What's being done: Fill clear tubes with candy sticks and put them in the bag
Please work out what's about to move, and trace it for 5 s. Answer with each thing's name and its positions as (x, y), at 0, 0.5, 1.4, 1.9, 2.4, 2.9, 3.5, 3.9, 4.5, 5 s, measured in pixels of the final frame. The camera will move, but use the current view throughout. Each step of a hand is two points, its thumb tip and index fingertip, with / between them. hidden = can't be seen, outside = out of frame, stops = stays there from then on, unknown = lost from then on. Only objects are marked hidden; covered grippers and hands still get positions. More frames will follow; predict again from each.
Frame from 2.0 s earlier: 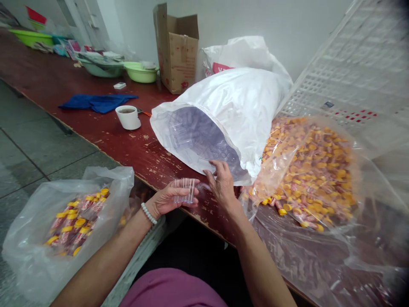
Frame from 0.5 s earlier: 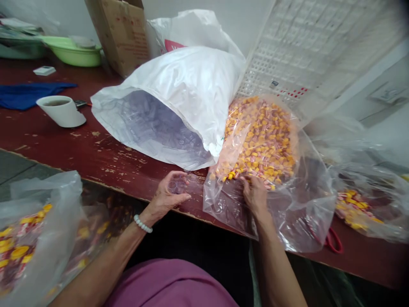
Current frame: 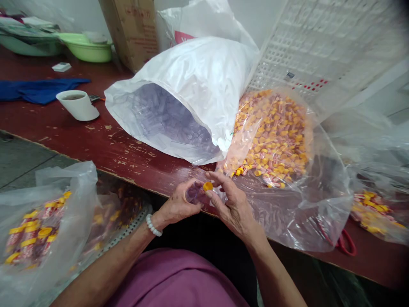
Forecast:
bunch of clear tubes: (197, 193) (196, 189) (204, 191) (194, 167) (145, 178) (155, 179) (182, 181) (189, 182) (202, 194) (199, 196)
yellow-capped candy stick: (207, 188) (202, 186) (211, 185) (201, 165) (152, 172) (163, 171) (189, 175) (196, 176) hidden hidden
yellow-capped candy stick: hidden hidden (219, 185) (179, 158) (169, 167) (156, 178) (184, 183) (191, 184) hidden hidden
yellow-capped candy stick: hidden hidden hidden hidden hidden hidden hidden (239, 172) (208, 194) (198, 196)
left hand: (207, 205)/(208, 190) (204, 202)/(203, 186) (214, 202)/(213, 186) (200, 181)/(201, 167) (156, 184)/(154, 172) (164, 185)/(164, 173) (191, 192)/(188, 177) (199, 193)/(195, 177) (209, 201)/(211, 192) (203, 204)/(210, 195)
right hand: (213, 191)/(209, 176) (234, 188)/(223, 180) (223, 193)/(218, 178) (215, 184)/(210, 181) (163, 165)/(160, 163) (160, 181)/(152, 175) (222, 183)/(214, 177) (238, 175)/(238, 174) (208, 199)/(201, 192) (214, 204)/(198, 196)

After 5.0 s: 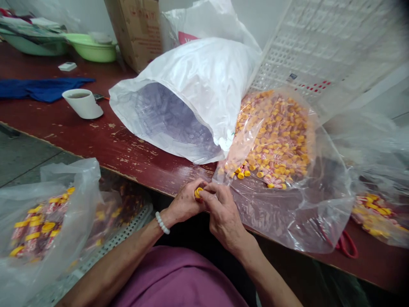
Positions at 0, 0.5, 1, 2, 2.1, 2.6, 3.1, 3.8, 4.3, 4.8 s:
bunch of clear tubes: (199, 194) (193, 189) (206, 200) (183, 200) (179, 200) (19, 200) (53, 204) hidden hidden hidden
yellow-capped candy stick: (198, 194) (189, 188) (203, 201) hidden hidden hidden hidden hidden hidden hidden
left hand: (204, 202)/(210, 193) (201, 200)/(201, 184) (204, 207)/(212, 199) (194, 220)/(197, 208) (189, 220)/(193, 205) (58, 197)/(51, 197) (62, 201)/(46, 197) (71, 186)/(60, 174) (178, 147)/(183, 145) (164, 160)/(169, 151)
right hand: (215, 202)/(198, 193) (241, 171)/(245, 169) (213, 195)/(213, 183) (179, 217)/(179, 189) (174, 215)/(174, 190) (175, 199)/(174, 181) (192, 139)/(193, 125) (196, 138)/(192, 137) (192, 156)/(189, 151) (179, 159)/(181, 152)

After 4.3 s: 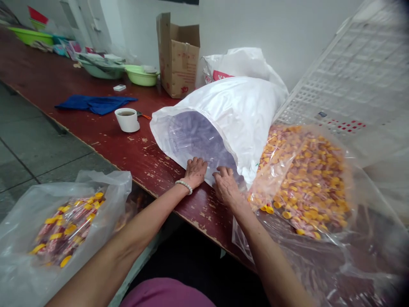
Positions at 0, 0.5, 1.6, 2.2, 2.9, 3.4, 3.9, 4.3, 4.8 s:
bunch of clear tubes: hidden hidden (203, 190) (210, 191) (195, 187) (202, 190) (207, 196) (207, 200) (219, 216)
left hand: (203, 170)/(207, 168) (189, 182)/(194, 173) (207, 197)/(208, 181) (217, 197)/(216, 183) (203, 188)/(200, 174) (211, 199)/(210, 182) (217, 207)/(214, 187) (221, 210)/(216, 190) (227, 228)/(230, 206)
right hand: (216, 182)/(213, 177) (204, 184)/(206, 176) (210, 187)/(211, 180) (220, 191)/(224, 178) (220, 196)/(212, 192) (215, 194)/(218, 188) (214, 201)/(218, 196) (272, 208)/(269, 203) (278, 218)/(273, 207)

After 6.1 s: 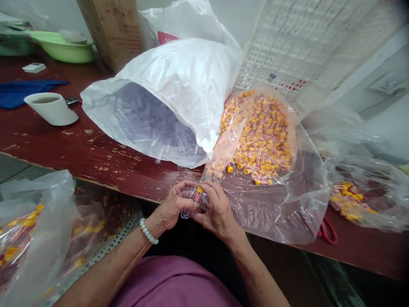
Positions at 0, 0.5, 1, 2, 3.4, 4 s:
bunch of clear tubes: (193, 199) (187, 189) (196, 195) (192, 195) (199, 210) (185, 193)
yellow-capped candy stick: hidden hidden (206, 194) (190, 192) (195, 206) (180, 190)
left hand: (198, 207)/(197, 189) (196, 201)/(192, 180) (203, 206)/(205, 185) (196, 202)/(193, 182) (204, 222)/(207, 198) (193, 203)/(195, 192)
right hand: (191, 209)/(196, 185) (228, 167)/(229, 164) (211, 199)/(203, 186) (189, 211)/(194, 186) (202, 225)/(202, 193) (219, 187)/(222, 173)

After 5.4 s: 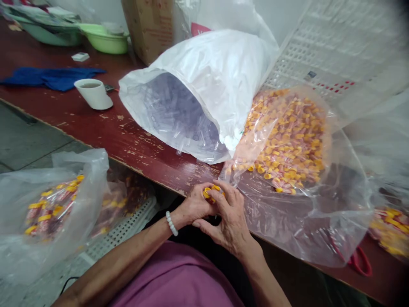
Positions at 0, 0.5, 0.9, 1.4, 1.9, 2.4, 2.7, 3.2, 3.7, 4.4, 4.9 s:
bunch of clear tubes: (210, 194) (43, 174) (75, 183) hidden hidden hidden hidden hidden hidden hidden hidden
bunch of clear tubes: hidden hidden hidden hidden (199, 168) (199, 169) (195, 169) (190, 179) (186, 189) (197, 182) (197, 178)
left hand: (221, 212)/(224, 197) (78, 175)/(64, 167) (88, 184)/(73, 173) (132, 161)/(146, 153) (179, 149)/(183, 150) (187, 159)/(187, 157) (192, 173)/(198, 163) (187, 175)/(195, 173) (189, 190)/(201, 181) (193, 174)/(197, 162) (195, 169)/(199, 170)

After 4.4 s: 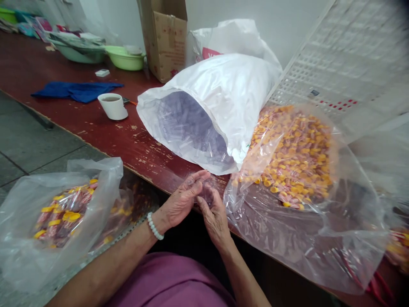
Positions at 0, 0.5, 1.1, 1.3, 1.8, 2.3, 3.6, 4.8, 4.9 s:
bunch of clear tubes: (206, 192) (205, 188) (207, 190) (215, 191) (216, 187) (209, 182) (226, 206) stops
left hand: (202, 184)/(206, 173) (205, 180)/(207, 180) (206, 199)/(210, 191) (218, 203)/(219, 185) (227, 195)/(221, 181) (219, 190)/(215, 173) (227, 225)/(239, 206) (225, 216)/(233, 204) (223, 216)/(231, 205)
right hand: (200, 197)/(202, 185) (207, 191)/(210, 188) (219, 190)/(218, 188) (213, 194)/(213, 193) (223, 200)/(224, 184) (293, 201)/(304, 198) (249, 207)/(246, 188) (242, 214)/(244, 199) (245, 215)/(247, 200)

